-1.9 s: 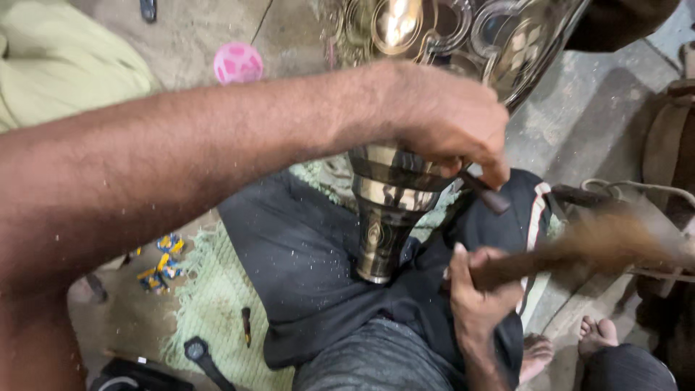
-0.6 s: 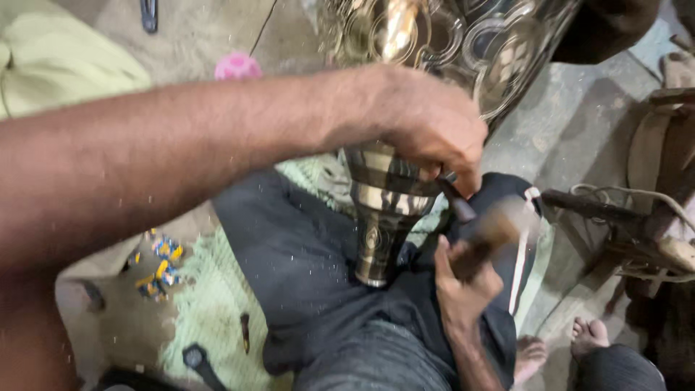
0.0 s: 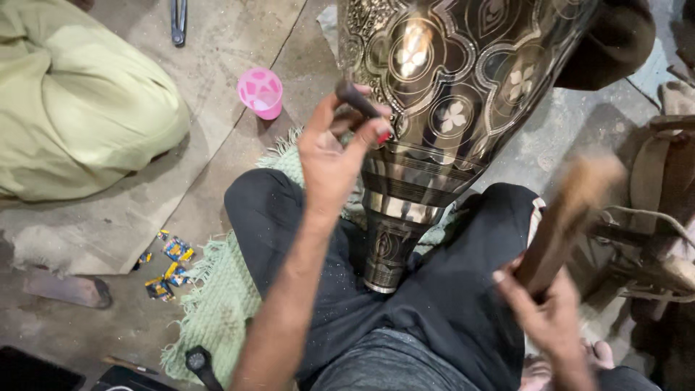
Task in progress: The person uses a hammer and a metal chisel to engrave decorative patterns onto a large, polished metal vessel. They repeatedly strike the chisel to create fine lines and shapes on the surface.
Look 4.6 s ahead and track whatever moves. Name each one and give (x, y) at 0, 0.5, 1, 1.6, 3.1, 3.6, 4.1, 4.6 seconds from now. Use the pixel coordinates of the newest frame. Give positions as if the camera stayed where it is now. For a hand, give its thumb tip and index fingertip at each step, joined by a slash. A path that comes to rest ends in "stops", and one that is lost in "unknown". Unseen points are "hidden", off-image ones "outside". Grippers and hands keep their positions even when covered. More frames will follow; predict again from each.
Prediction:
dark metal chisel: (361, 103) (371, 126) (377, 134) hidden hidden hidden (453, 107) (473, 123)
flat wooden mallet stick: (559, 228) (520, 104) (471, 91) (451, 100) (423, 133) (415, 129) (601, 148) (601, 173)
left hand: (384, 120)/(364, 83) (390, 137)/(359, 111) (393, 140)/(361, 111) (392, 143)/(374, 126) (388, 152)/(375, 139) (393, 152)/(376, 136) (445, 129)/(465, 89) (447, 132)/(487, 106)
right hand: (501, 276)/(519, 264) (597, 157)/(609, 132) (551, 72)/(554, 54) (531, 51)/(528, 57) (541, 99)/(542, 90) (523, 122)/(520, 97) (581, 237)/(614, 209) (571, 250)/(593, 238)

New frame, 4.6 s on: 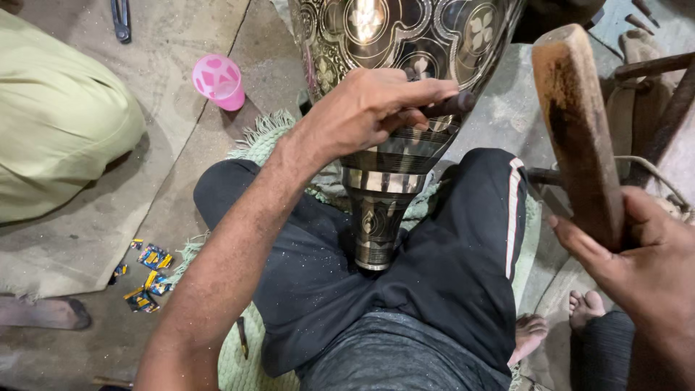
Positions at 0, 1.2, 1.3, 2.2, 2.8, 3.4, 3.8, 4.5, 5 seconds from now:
dark metal chisel: (443, 106) (447, 123) (449, 126) (449, 143) (398, 53) (400, 109) hidden hidden (385, 121)
flat wooden mallet stick: (581, 141) (528, 167) (587, 160) (530, 186) (608, 246) (531, 121) (482, 121) (465, 125) (444, 163)
left hand: (418, 118)/(454, 87) (416, 119)/(460, 104) (411, 124)/(463, 106) (422, 138)/(461, 127) (406, 83)/(398, 22) (413, 112)/(408, 86) (398, 124)/(399, 98) (415, 116)/(407, 90) (407, 119)/(388, 108)
right hand: (560, 224)/(580, 208) (514, 205)/(537, 208) (515, 208)/(539, 205) (509, 212)/(529, 213) (512, 233)/(535, 235) (541, 199)/(558, 169) (555, 170)/(572, 138) (526, 158)/(544, 141) (543, 162)/(555, 137)

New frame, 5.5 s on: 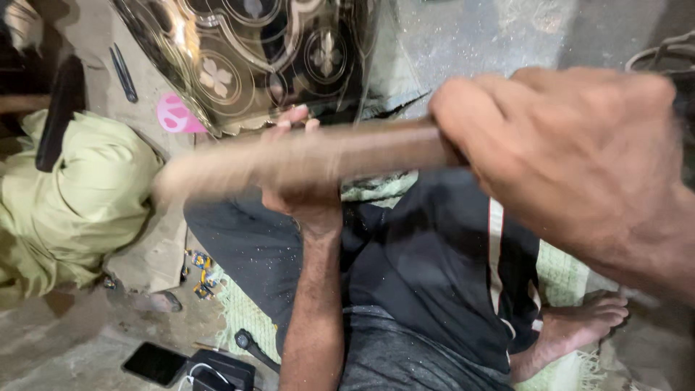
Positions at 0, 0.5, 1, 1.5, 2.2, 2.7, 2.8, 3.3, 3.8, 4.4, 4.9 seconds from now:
dark metal chisel: (221, 144) (129, 155) (104, 140) outside (266, 12) (256, 30) (254, 31) (264, 27) (267, 40) outside outside
flat wooden mallet stick: (331, 154) (486, 88) (580, 158) (596, 124) outside outside outside outside outside outside outside
left hand: (316, 127)/(289, 124) (166, 139)/(123, 134) (141, 138)/(109, 123) (192, 7)/outside outside outside outside outside outside outside outside
right hand: (452, 123)/(465, 116) (522, 161)/(552, 125) (537, 215)/(559, 196) (566, 188)/(586, 160) outside outside outside outside outside outside outside

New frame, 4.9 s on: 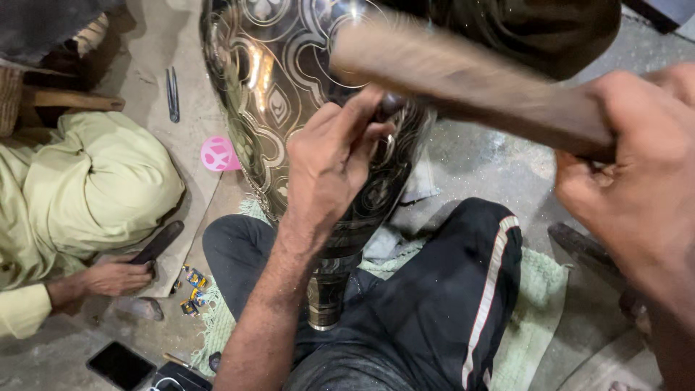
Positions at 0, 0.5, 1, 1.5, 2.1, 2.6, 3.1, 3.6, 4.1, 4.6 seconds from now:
dark metal chisel: (384, 110) (389, 110) (350, 106) (346, 126) (350, 118) (352, 127) (368, 111) (385, 99) (394, 105) (412, 102)
flat wooden mallet stick: (483, 92) (507, 102) (498, 92) (482, 89) (412, 52) (448, 78) (468, 84) (562, 77) (476, 84) (551, 89)
left hand: (373, 125)/(383, 82) (366, 131)/(383, 89) (365, 109)/(351, 79) (361, 111)/(347, 85) (367, 108)/(360, 101) (371, 105)/(366, 94) (377, 111)/(374, 79) (385, 117)/(380, 76) (384, 120)/(398, 88) (391, 131)/(396, 89)
right hand: (553, 147)/(578, 112) (562, 155)/(582, 136) (569, 157)/(581, 127) (595, 110)/(597, 77) (577, 109)/(580, 66) (591, 115)/(584, 85) (580, 119)/(593, 89) (571, 127)/(589, 97) (569, 135)/(583, 107) (553, 156)/(572, 135)

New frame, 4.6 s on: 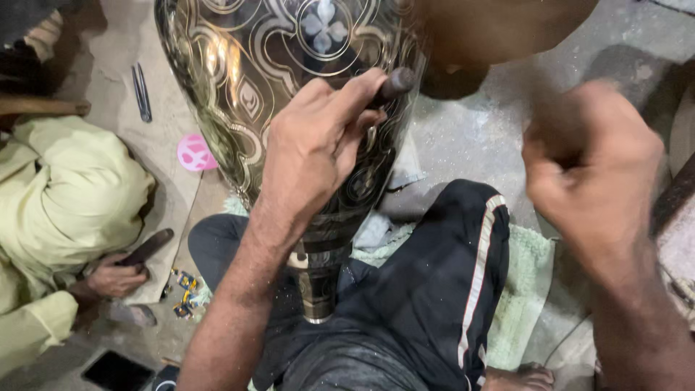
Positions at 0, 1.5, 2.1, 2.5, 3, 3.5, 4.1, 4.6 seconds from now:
dark metal chisel: (389, 89) (425, 50) (428, 55) (428, 69) (431, 73) (440, 92) (431, 92) (421, 78)
flat wooden mallet stick: (527, 71) (533, 74) (533, 66) (594, 72) (515, 102) (574, 101) (512, 135) (657, 96)
left hand: (369, 120)/(372, 77) (414, 81)/(426, 26) (413, 86)/(428, 36) (408, 95)/(426, 52) (412, 101)/(433, 61) (412, 107)/(439, 70) (416, 104)/(442, 74) (405, 104)/(440, 42)
right hand: (531, 139)/(549, 116) (553, 126)/(574, 123) (532, 138)/(555, 117) (526, 141)/(550, 134) (518, 154)/(536, 149) (510, 175)/(525, 164) (509, 179)/(530, 173) (527, 160)/(552, 158)

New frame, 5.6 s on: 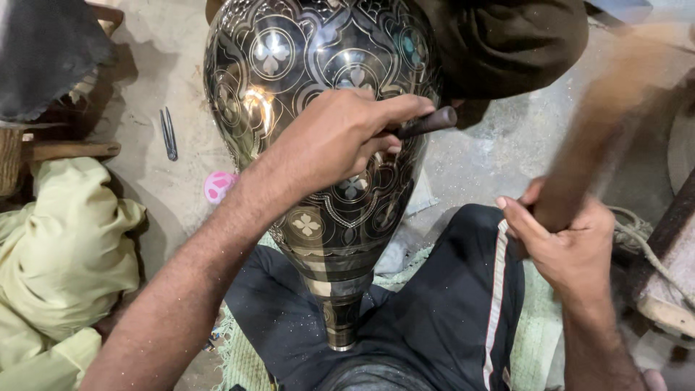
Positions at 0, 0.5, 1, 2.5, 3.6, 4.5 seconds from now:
dark metal chisel: (424, 124) (370, 65) (426, 91) (426, 93) (433, 109) (434, 126)
flat wooden mallet stick: (592, 141) (526, 118) (491, 147) (514, 97) (559, 111) (608, 140)
left hand: (400, 141)/(430, 102) (377, 97)/(366, 38) (417, 115)/(432, 67) (407, 116)/(423, 72) (392, 121)/(436, 88) (412, 140)/(437, 101)
right hand: (506, 206)/(526, 205) (494, 212)/(525, 176) (490, 215)/(498, 188) (535, 151)/(548, 139) (519, 174)/(535, 162) (512, 188)/(523, 190)

